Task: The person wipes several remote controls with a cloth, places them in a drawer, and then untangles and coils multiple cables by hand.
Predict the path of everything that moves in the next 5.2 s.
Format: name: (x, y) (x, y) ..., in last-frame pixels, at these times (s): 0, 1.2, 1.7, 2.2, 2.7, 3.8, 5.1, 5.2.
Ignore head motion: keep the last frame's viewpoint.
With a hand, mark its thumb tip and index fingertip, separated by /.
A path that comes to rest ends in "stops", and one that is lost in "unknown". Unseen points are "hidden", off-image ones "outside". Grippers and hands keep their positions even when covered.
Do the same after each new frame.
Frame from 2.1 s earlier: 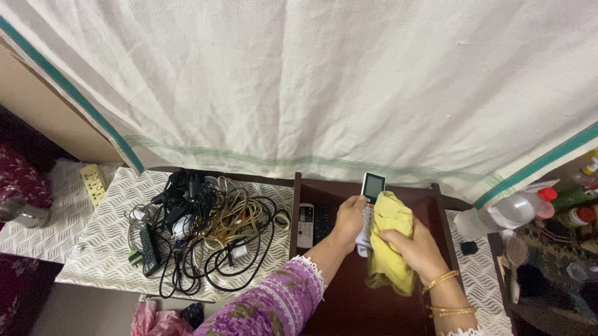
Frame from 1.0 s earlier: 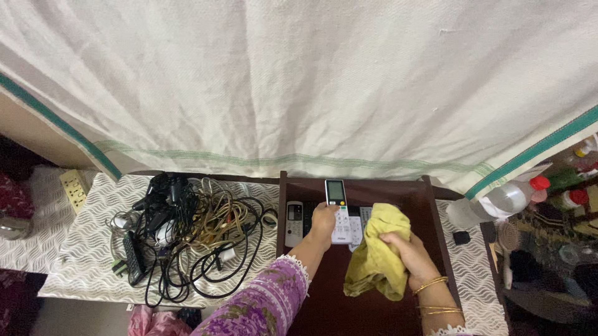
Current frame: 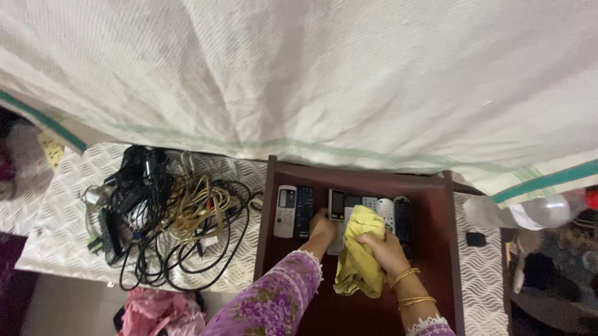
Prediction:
yellow cloth: (360, 252) (381, 263) (390, 263) (399, 262) (388, 284) (387, 258) (333, 242) (324, 244)
left hand: (336, 218)/(330, 212) (343, 251)/(354, 218) (369, 251)/(382, 221) (374, 249)/(387, 228) (378, 248)/(387, 226) (350, 260)/(360, 232) (301, 225)/(300, 220) (289, 224)/(288, 219)
right hand: (360, 237)/(367, 233) (382, 242)/(388, 237) (390, 246)/(395, 239) (393, 246)/(417, 232) (397, 250)/(392, 256) (406, 236)/(396, 235) (328, 228)/(340, 207) (317, 229)/(327, 207)

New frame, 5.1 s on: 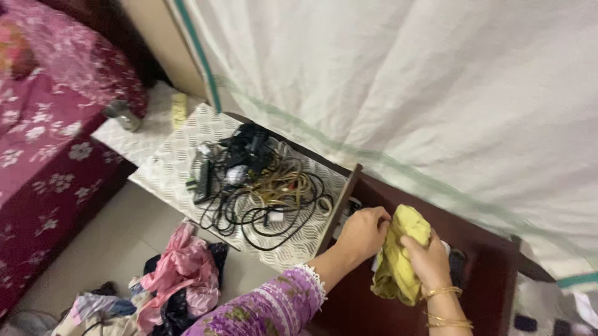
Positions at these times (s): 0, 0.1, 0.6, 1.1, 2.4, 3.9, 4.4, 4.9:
yellow cloth: (402, 254) (395, 251) (322, 206) (243, 183) (248, 171) (376, 322) (384, 296) (393, 315)
black remote control: (204, 181) (204, 181) (204, 181) (204, 181) (232, 154) (364, 254) (372, 255) (370, 241)
left hand: (386, 223)/(385, 219) (378, 218)/(377, 214) (301, 180)/(305, 177) (239, 170)/(240, 169) (239, 148)/(237, 150) (370, 225)/(384, 243) (378, 229)/(385, 246) (369, 233)/(372, 234)
right hand: (404, 238)/(416, 227) (395, 234)/(405, 222) (316, 192)/(331, 180) (236, 170)/(257, 164) (248, 159)/(256, 155) (376, 310)/(387, 294) (389, 284)/(394, 274) (406, 302)/(413, 299)

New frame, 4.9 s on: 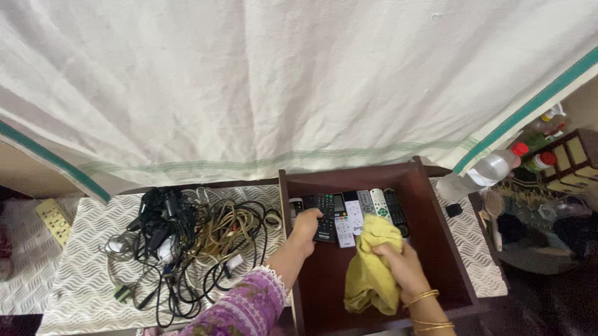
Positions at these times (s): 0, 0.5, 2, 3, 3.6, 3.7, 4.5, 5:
yellow cloth: (374, 264) (377, 248) (361, 220) (323, 202) (257, 214) (253, 214) (209, 213) (213, 214)
black game controller: (161, 228) (161, 228) (161, 228) (161, 228) (161, 228) (161, 228) (177, 224) (163, 196)
left hand: (320, 213)/(323, 212) (327, 214)/(315, 210) (345, 192)/(343, 193) (314, 180)/(309, 181) (239, 194)/(229, 196) (224, 196)/(234, 202) (193, 228)/(192, 217) (180, 203)/(167, 194)
right hand: (376, 248)/(379, 241) (376, 235)/(374, 229) (364, 201)/(360, 201) (322, 196)/(321, 179) (256, 211)/(254, 203) (247, 209)/(245, 203) (204, 202)/(213, 200) (209, 201)/(215, 203)

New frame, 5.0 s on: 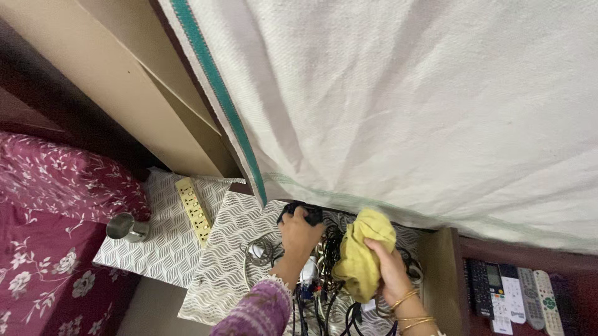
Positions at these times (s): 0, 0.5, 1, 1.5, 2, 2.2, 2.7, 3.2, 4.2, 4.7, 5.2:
yellow cloth: (364, 254) (409, 259) (441, 273) (443, 279) (462, 286) (451, 277) (479, 286) (516, 312) outside outside outside
black game controller: (309, 217) (380, 229) (407, 238) (400, 239) (416, 254) (422, 253) (444, 259) (485, 290) outside outside outside
left hand: (322, 227)/(307, 213) (387, 232)/(382, 215) (416, 227)/(376, 204) (404, 219)/(352, 205) (408, 241)/(403, 241) (424, 247)/(426, 244) (447, 258)/(440, 248) (486, 294)/(472, 274) (589, 315)/(567, 287) outside/(559, 297) outside
right hand: (367, 241)/(361, 240) (418, 252)/(406, 233) (462, 273)/(444, 241) (436, 273)/(443, 245) (449, 270)/(457, 250) (433, 275)/(462, 249) (464, 291)/(501, 255) (500, 316)/(546, 288) outside outside outside

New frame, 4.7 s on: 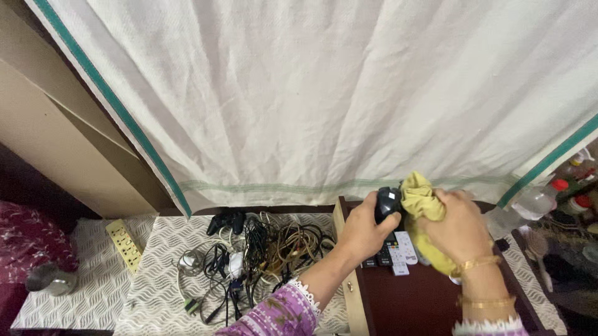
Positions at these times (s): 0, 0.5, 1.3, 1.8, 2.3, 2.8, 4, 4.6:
yellow cloth: (424, 215) (410, 210) (410, 219) (414, 229) (448, 278) (490, 278) (490, 290) (486, 318)
black game controller: (392, 204) (386, 216) (384, 207) (389, 206) (429, 235) (449, 248) (431, 281) (454, 280)
left hand: (396, 217)/(381, 201) (399, 224)/(391, 202) (388, 208)/(391, 204) (386, 208)/(387, 207) (413, 230)/(415, 234) (434, 245)/(431, 247) (418, 271)/(412, 274) (445, 279)/(450, 267)
right hand: (415, 221)/(432, 198) (411, 221)/(413, 187) (407, 233)/(421, 208) (407, 233)/(425, 217) (451, 276)/(454, 254) (492, 275)/(487, 259) (491, 281)/(484, 272) (489, 309)/(499, 304)

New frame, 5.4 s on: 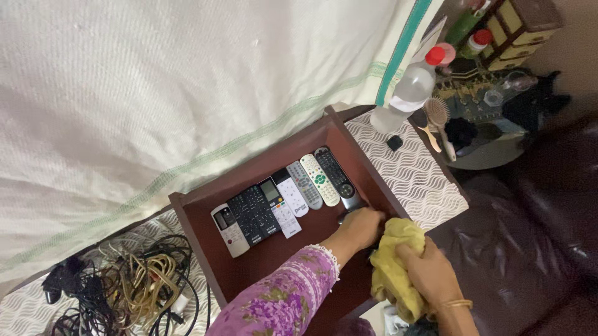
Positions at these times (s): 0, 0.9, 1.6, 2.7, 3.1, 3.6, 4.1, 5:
yellow cloth: (398, 266) (364, 228) (235, 253) (84, 299) (91, 292) (69, 283) (106, 305) outside
black game controller: (372, 235) (336, 286) (336, 286) hidden hidden hidden hidden hidden
black game controller: (64, 278) (64, 278) (64, 278) (64, 278) (98, 255) (65, 261) (17, 293) (137, 290)
left hand: (378, 226)/(380, 224) (331, 202)/(331, 193) (196, 245)/(191, 232) (110, 255)/(82, 260) (128, 242)/(110, 259) (96, 261)/(106, 259) (85, 304)/(93, 281) (195, 302)/(192, 274)
right hand: (401, 247)/(419, 239) (354, 212)/(373, 193) (227, 263)/(237, 214) (65, 310)/(94, 267) (73, 303)/(101, 258) (45, 294)/(74, 248) (90, 308)/(105, 274) outside/(216, 291)

